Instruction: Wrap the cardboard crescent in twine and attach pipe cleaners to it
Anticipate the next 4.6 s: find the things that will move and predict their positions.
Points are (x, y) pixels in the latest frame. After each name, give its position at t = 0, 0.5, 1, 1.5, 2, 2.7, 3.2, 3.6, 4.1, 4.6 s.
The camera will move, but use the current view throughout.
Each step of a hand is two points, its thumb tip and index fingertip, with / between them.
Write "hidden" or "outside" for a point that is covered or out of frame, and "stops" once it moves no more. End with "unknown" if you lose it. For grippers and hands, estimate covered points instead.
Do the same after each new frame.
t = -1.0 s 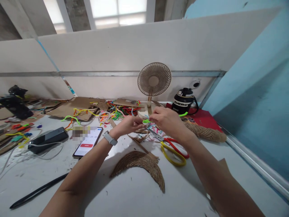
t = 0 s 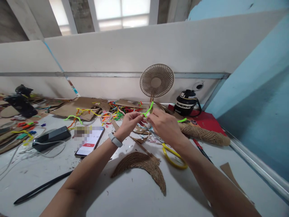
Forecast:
neon green pipe cleaner: (146, 114) (144, 118) (144, 117) (144, 118) (142, 117) (139, 117) (151, 133) (149, 132) (149, 133) (151, 129)
left hand: (146, 115)/(145, 118) (143, 111)/(139, 123) (146, 113)/(139, 123) (145, 115)/(139, 123) (143, 114)/(138, 121) (134, 108)/(130, 114) (149, 120)/(141, 126) (146, 118)/(139, 124) (144, 117)/(138, 123) (137, 109)/(140, 120)
right hand: (151, 118)/(150, 120) (150, 119)/(148, 120) (148, 119)/(146, 120) (148, 120)/(146, 121) (146, 121)/(145, 122) (154, 124)/(155, 126) (151, 113)/(155, 121) (162, 110)/(162, 115) (141, 126)/(143, 127) (143, 121)/(143, 123)

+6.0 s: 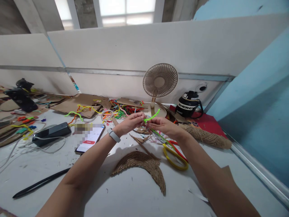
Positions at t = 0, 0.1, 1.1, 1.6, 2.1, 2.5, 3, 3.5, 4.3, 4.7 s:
neon green pipe cleaner: (152, 128) (151, 123) (150, 124) (150, 125) (150, 127) (150, 126) (151, 126) (149, 124) (147, 117) (145, 119)
left hand: (146, 117)/(143, 121) (146, 119)/(142, 123) (145, 119)/(145, 128) (149, 126)/(146, 133) (150, 126)/(145, 132) (150, 127)/(148, 132) (150, 126)/(150, 131) (150, 125)/(147, 131) (143, 113)/(144, 119) (146, 114)/(140, 124)
right hand: (146, 126)/(145, 128) (146, 128)/(145, 130) (152, 123)/(152, 124) (153, 123)/(152, 125) (153, 122)/(151, 125) (154, 121)/(153, 125) (153, 121)/(152, 123) (153, 121)/(152, 123) (155, 120)/(153, 121) (151, 121)/(149, 122)

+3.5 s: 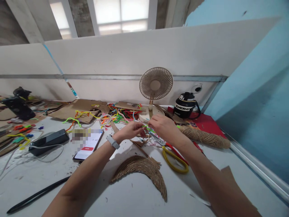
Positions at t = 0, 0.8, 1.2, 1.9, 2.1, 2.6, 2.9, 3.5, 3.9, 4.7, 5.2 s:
neon green pipe cleaner: (147, 127) (145, 120) (143, 122) (142, 119) (142, 119) (140, 119) (140, 116) (149, 136) (150, 134) (149, 133) (144, 126)
left hand: (148, 128)/(145, 134) (141, 117)/(141, 123) (144, 117)/(138, 127) (142, 118)/(140, 124) (142, 117)/(139, 123) (136, 111)/(132, 117) (129, 107)/(125, 113) (145, 121)/(140, 127) (143, 119)/(140, 126) (143, 118)/(139, 125) (142, 122)/(139, 127)
right hand: (151, 124)/(150, 126) (152, 122)/(150, 123) (148, 124)/(147, 125) (146, 124)/(145, 125) (146, 124)/(145, 125) (149, 125)/(147, 127) (155, 125)/(156, 127) (146, 123)/(145, 128) (144, 130)/(146, 130) (141, 130)/(143, 128) (144, 132)/(146, 132)

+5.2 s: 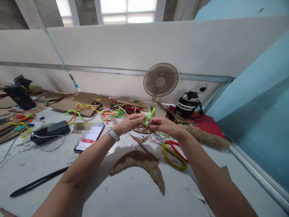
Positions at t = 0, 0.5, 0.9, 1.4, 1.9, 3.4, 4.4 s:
neon green pipe cleaner: (147, 122) (150, 136) (151, 126) (154, 128) (152, 128) (146, 121) (148, 120)
left hand: (146, 118)/(142, 123) (147, 138)/(139, 140) (145, 114)/(145, 127) (153, 130)/(148, 134) (150, 129)/(146, 133) (148, 114)/(141, 124) (147, 114)/(142, 123)
right hand: (147, 128)/(148, 128) (149, 132)/(153, 133) (155, 123)/(158, 125) (155, 122)/(158, 125) (154, 123)/(156, 125) (150, 122)/(151, 124) (152, 121)/(152, 124)

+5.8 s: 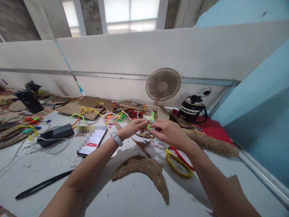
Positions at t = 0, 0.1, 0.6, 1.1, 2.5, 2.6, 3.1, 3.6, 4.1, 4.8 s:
neon green pipe cleaner: (150, 127) (153, 132) (153, 137) (154, 135) (149, 122) (148, 123) (150, 136) (153, 133) stops
left hand: (149, 121)/(146, 128) (150, 122)/(147, 128) (155, 128)/(145, 132) (148, 123)/(143, 129) (147, 120)/(145, 125) (147, 121)/(144, 125) (147, 133)/(143, 135) (149, 133)/(148, 137) (153, 134)/(151, 136) (149, 130)/(150, 132)
right hand: (151, 129)/(151, 130) (152, 125)/(156, 130) (153, 119)/(160, 129) (168, 110)/(171, 120) (147, 127)/(147, 128) (147, 129)/(147, 130) (151, 131)/(153, 134) (154, 130)/(156, 131) (156, 128)/(157, 130) (161, 126)/(161, 129)

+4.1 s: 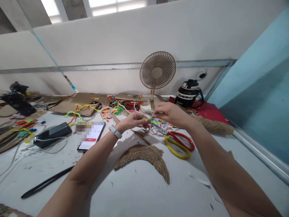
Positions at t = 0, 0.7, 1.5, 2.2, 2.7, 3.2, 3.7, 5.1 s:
left hand: (151, 122)/(149, 124) (147, 118)/(148, 121) (146, 119)/(145, 124) (146, 121)/(146, 122) (147, 120)/(146, 124) (148, 122)/(146, 124) (146, 121)/(146, 122) (147, 118)/(147, 122)
right hand: (153, 116)/(154, 118) (158, 114)/(158, 117) (157, 116)/(157, 118) (157, 115)/(157, 118) (152, 122)/(153, 118) (152, 123)/(151, 123) (155, 120)/(153, 121) (155, 118)/(155, 120)

